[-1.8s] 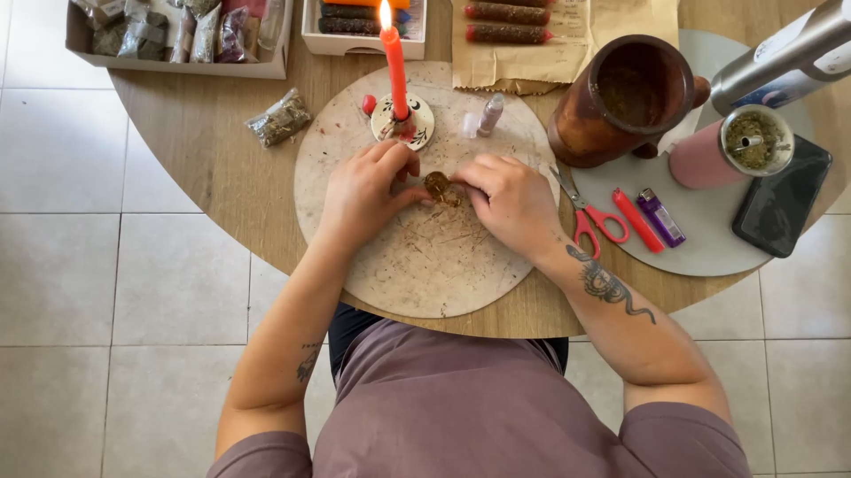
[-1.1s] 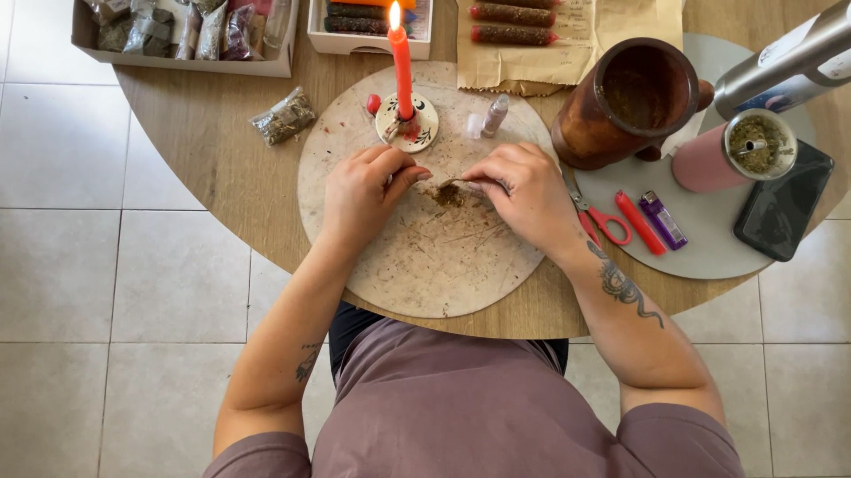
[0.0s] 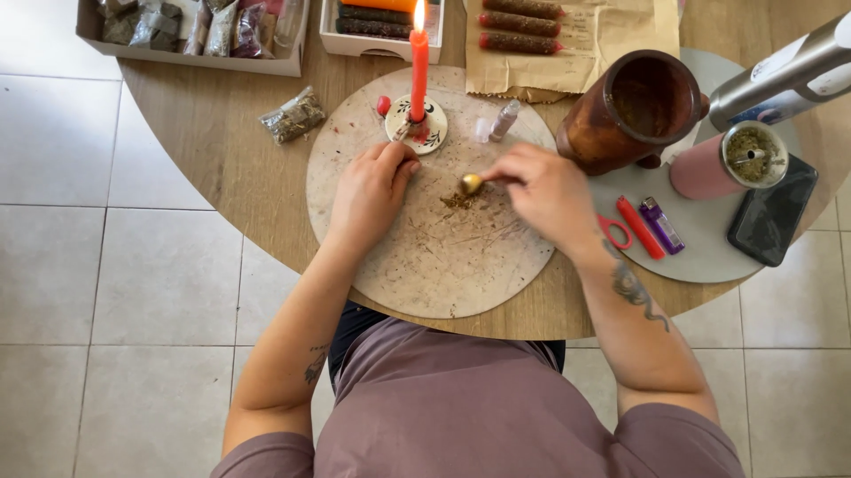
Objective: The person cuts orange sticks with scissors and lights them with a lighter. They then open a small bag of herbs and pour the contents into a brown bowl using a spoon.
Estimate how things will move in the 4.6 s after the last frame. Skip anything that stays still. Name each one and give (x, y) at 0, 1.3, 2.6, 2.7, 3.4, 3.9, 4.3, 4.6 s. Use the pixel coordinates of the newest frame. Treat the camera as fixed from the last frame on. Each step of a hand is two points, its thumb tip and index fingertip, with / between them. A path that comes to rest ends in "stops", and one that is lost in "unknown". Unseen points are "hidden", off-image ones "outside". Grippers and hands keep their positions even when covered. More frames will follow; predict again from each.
small gold spoon with white handle: (489, 179) (494, 188) (521, 228) (512, 230) (512, 208) (507, 202) stops
small pile of dried herbs: (459, 202) (480, 177) (489, 176) stops
left hand: (418, 163)/(412, 161) (416, 162)/(412, 160) (511, 310)/(518, 286) (512, 310)/(525, 278) stops
right hand: (509, 189)/(490, 186) (516, 193)/(491, 190) (513, 225)/(515, 222) (508, 225)/(510, 222) (504, 211)/(507, 205) (499, 208)/(509, 198) stops

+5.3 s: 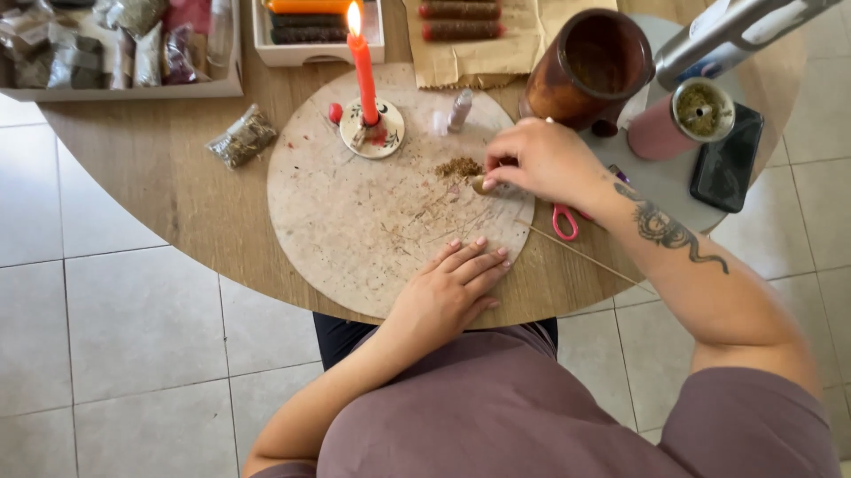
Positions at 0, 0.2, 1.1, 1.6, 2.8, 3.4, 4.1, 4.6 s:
small gold spoon with white handle: (493, 174) (466, 162) (452, 160) (457, 175) (516, 148) (501, 173) (511, 160) (516, 170)
small pile of dried herbs: (460, 167) (455, 168) hidden hidden (487, 159) (487, 159) (493, 151) (498, 152)
right hand: (490, 185)/(498, 178) (458, 172)/(463, 163) (436, 164)/(450, 160) (446, 176)/(459, 172) (501, 152)/(517, 150) (490, 175)/(501, 171) (503, 166)/(511, 164) (507, 173)/(516, 171)

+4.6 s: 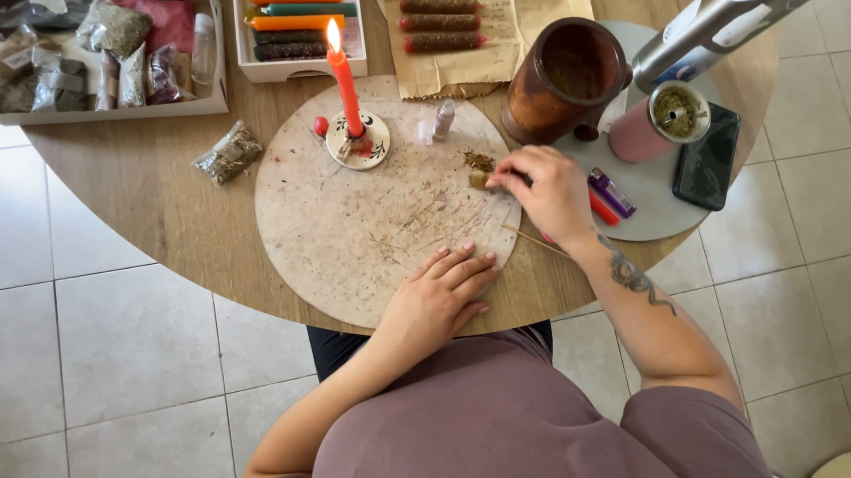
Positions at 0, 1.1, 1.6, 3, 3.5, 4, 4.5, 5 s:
small gold spoon with white handle: (497, 178) (507, 172) (504, 208) (509, 149) (513, 152) (522, 158) stops
pair of orange candles: (291, 21) (291, 21) (291, 21) (291, 21) (291, 21) (291, 21) (291, 21) (313, 25)
left hand: (491, 308)/(498, 270) (489, 309)/(499, 270) (488, 309)/(498, 270) (494, 279)/(496, 251) (360, 230)/(347, 243) (283, 116)/(231, 148) (303, 5)/outside (295, 37)/(301, 3)
right hand: (489, 181)/(497, 178) (509, 167)/(503, 172) (508, 207)/(501, 208) (521, 160)/(520, 152) (512, 157)/(497, 147) (484, 181)/(499, 184) (505, 186)/(514, 188) (516, 226)/(520, 234)

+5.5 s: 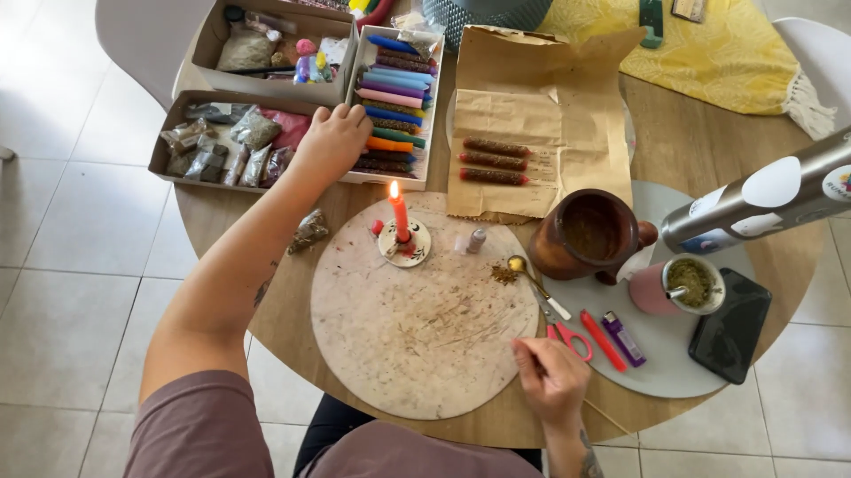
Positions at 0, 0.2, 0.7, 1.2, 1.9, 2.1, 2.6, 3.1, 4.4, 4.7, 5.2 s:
pair of orange candles: (383, 142) (359, 112) (401, 344) (417, 347) (414, 339) (413, 337) (406, 337) stops
left hand: (356, 137)/(360, 128) (328, 117)/(334, 108) (378, 346)/(379, 340) (414, 358)/(426, 321) (328, 117)/(325, 133) (323, 136)/(323, 148) (316, 171)/(297, 198) (286, 160)/(289, 182) (111, 154)/(153, 154) (154, 134)/(193, 135) (278, 44)/(279, 48)
right hand: (513, 347)/(513, 350) (511, 337)/(515, 338) (429, 376)/(442, 336) (436, 364)/(447, 325) (437, 360)/(446, 329) (435, 359)/(445, 327) (425, 355)/(438, 331) (399, 352)/(414, 325) (413, 348)/(420, 327) stops

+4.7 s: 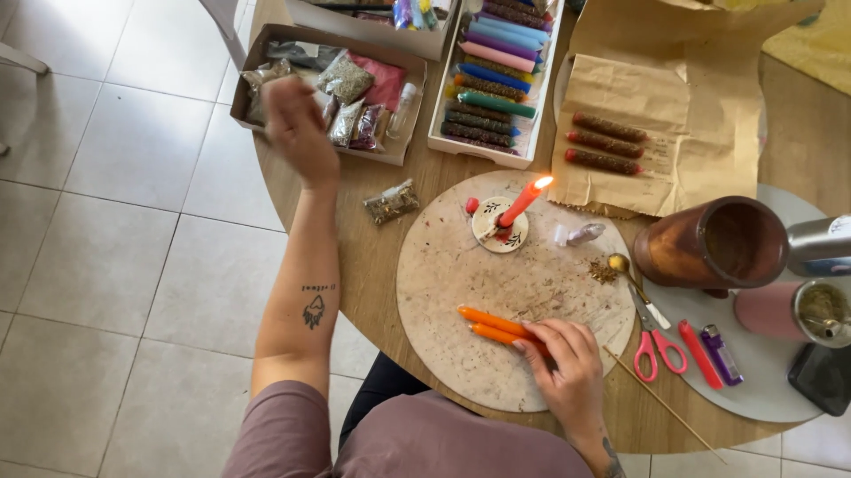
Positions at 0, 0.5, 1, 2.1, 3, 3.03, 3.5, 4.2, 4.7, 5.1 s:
pair of orange candles: (504, 328) (509, 332) (512, 332) hidden hidden hidden hidden hidden hidden (479, 348)
red tray of assorted candles: outside outside outside outside outside outside outside outside (233, 180) (263, 232)
single orange candle: hidden hidden hidden hidden hidden hidden hidden hidden (37, 92) (120, 184)
small bag of colourful items: (415, 13) (415, 13) outside (415, 26) stops
left hand: (278, 91)/(311, 94) outside outside (398, 148)/(381, 157) (406, 150)/(384, 160) (406, 150)/(385, 160) (404, 150)/(381, 159) (285, 170)/(306, 172) (13, 91)/outside (112, 197)/(100, 182)
right hand: (518, 344)/(528, 324) (527, 347)/(533, 325) (529, 347)/(534, 327) outside outside outside outside outside (330, 218)/(327, 162) (367, 281)/(361, 224)

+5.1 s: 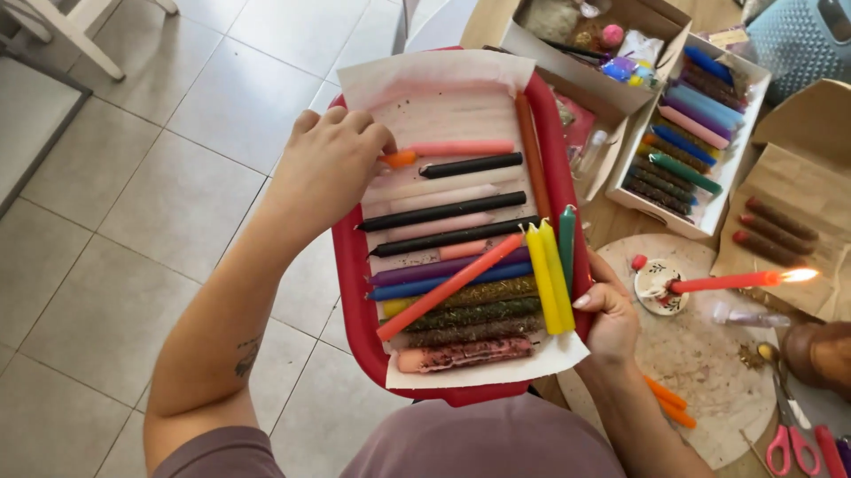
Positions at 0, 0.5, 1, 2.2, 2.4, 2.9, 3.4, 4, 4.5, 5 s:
red tray of assorted candles: (459, 226) (476, 151) outside outside outside outside outside outside hidden hidden
single orange candle: (395, 158) (330, 231) (503, 221) (539, 191) (540, 189) (541, 188) (540, 197) (544, 204) (722, 393) (740, 426)
left hand: (384, 169)/(380, 152) (342, 239)/(312, 203) (501, 229)/(520, 213) (536, 194)/(550, 188) (535, 194)/(550, 187) (536, 193)/(550, 185) (538, 202)/(543, 202) (538, 207)/(550, 199) (729, 394)/(740, 383) (758, 436)/(768, 415)
right hand: (583, 304)/(575, 246) (585, 250)/(587, 195) (619, 51)/(633, 35) outside outside outside outside (655, 403)/(639, 392) (684, 417)/(717, 381) (719, 435)/(730, 425)

